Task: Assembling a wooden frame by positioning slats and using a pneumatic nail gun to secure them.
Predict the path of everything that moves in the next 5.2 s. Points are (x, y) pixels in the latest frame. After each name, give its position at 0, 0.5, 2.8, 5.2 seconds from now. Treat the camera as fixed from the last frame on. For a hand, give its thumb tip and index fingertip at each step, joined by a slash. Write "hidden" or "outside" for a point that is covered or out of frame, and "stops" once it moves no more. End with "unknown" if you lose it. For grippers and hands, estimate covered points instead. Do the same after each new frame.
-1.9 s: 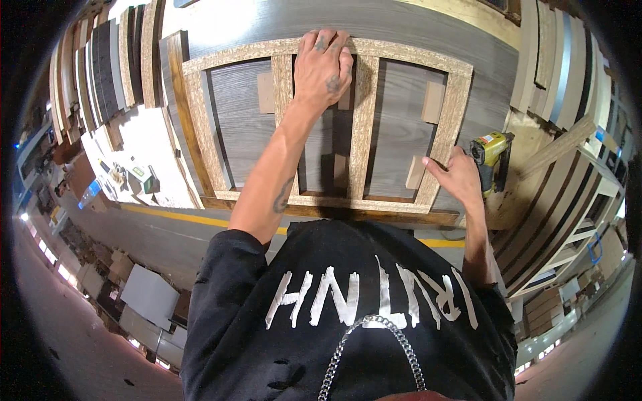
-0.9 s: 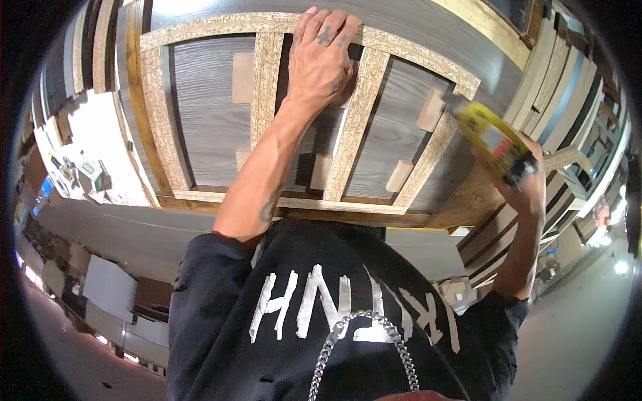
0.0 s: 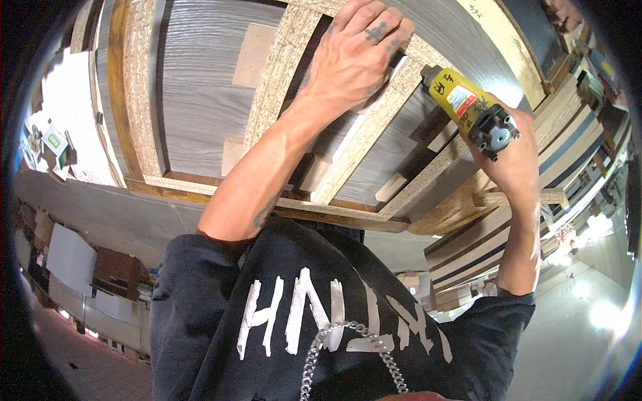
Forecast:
yellow pneumatic nail gun: (469, 108) (469, 102) (347, 229) (339, 237)
right hand: (475, 138)/(476, 113) (474, 131)/(477, 98) (353, 240)/(359, 214) (349, 249)/(349, 223)

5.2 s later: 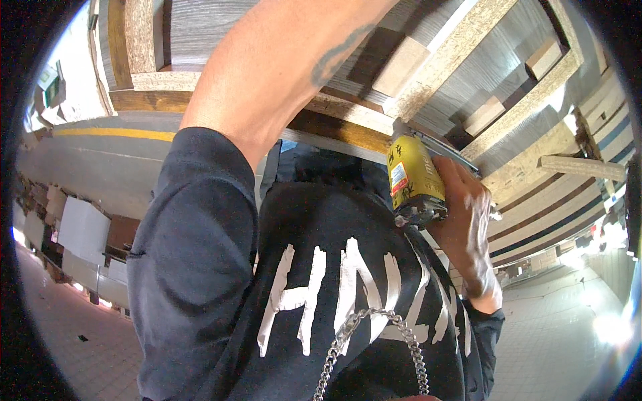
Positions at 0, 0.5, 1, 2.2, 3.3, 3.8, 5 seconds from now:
yellow pneumatic nail gun: (416, 175) (410, 174) (436, 165) (542, 28) (541, 3) hidden outside
right hand: (425, 197)/(432, 156) (415, 194)/(426, 150) (428, 184)/(447, 146) (531, 52)/(542, 18) unknown

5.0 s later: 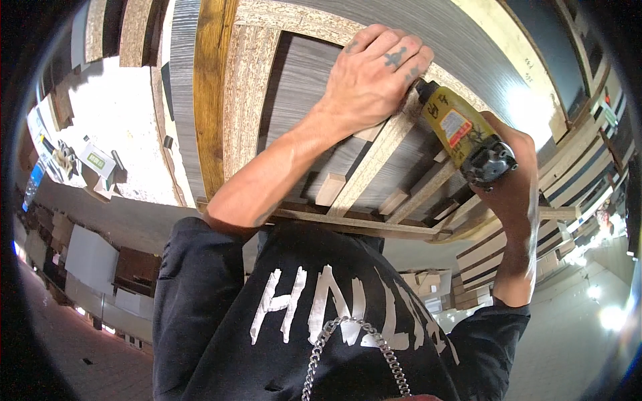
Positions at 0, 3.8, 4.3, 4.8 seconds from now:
yellow pneumatic nail gun: (463, 132) (351, 242) (348, 242) (360, 250)
right hand: (462, 176)/(472, 115) (360, 247)/(363, 233) (356, 245)/(360, 234) (363, 255)/(371, 235)

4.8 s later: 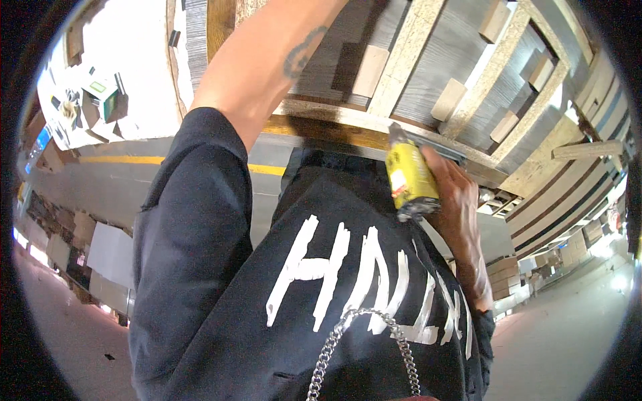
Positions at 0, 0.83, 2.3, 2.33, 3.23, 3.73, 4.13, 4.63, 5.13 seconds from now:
yellow pneumatic nail gun: (411, 174) (465, 153) outside outside hidden outside outside outside outside
right hand: (415, 184)/(424, 149) (450, 167)/(461, 153) (404, 2)/outside outside outside outside outside outside outside

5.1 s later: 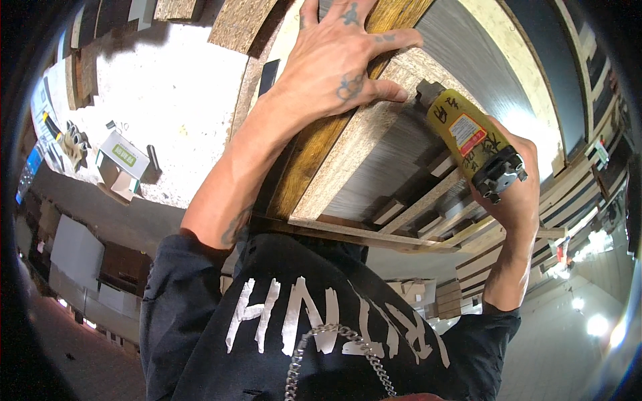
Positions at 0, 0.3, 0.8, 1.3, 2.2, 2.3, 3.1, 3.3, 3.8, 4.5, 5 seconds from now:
yellow pneumatic nail gun: (471, 138) (472, 137) (469, 134) (468, 130) (410, 251) (378, 258) (354, 251) (361, 249) (392, 236) (368, 214) (368, 214)
right hand: (466, 175)/(470, 121) (464, 167)/(467, 126) (470, 171)/(471, 121) (462, 168)/(468, 124) (401, 257)/(407, 230) (374, 265)/(375, 243) (359, 261)/(358, 240) (365, 260)/(363, 239) (381, 229)/(411, 208) (479, 220)/(483, 223) (477, 218)/(470, 224)

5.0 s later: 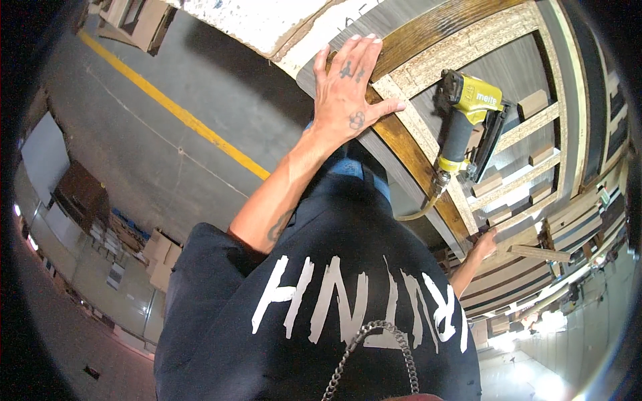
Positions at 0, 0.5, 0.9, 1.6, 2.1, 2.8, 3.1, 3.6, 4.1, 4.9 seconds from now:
left hand: (404, 108)/(378, 43) (404, 111)/(389, 36) (401, 109)/(391, 34) (392, 102)/(376, 34) (391, 101)/(374, 31) (395, 99)/(375, 27) (399, 100)/(378, 30) (398, 99)/(390, 30) (401, 101)/(398, 37) (397, 105)/(407, 66)
right hand: (495, 227)/(482, 236) (492, 223)/(483, 237) (493, 222)/(486, 238) (466, 237)/(474, 242) (468, 237)/(478, 242) (506, 27)/(512, 60) (507, 22)/(510, 45) (509, 26)/(505, 33) (484, 33)/(481, 53) (490, 71)/(504, 71)

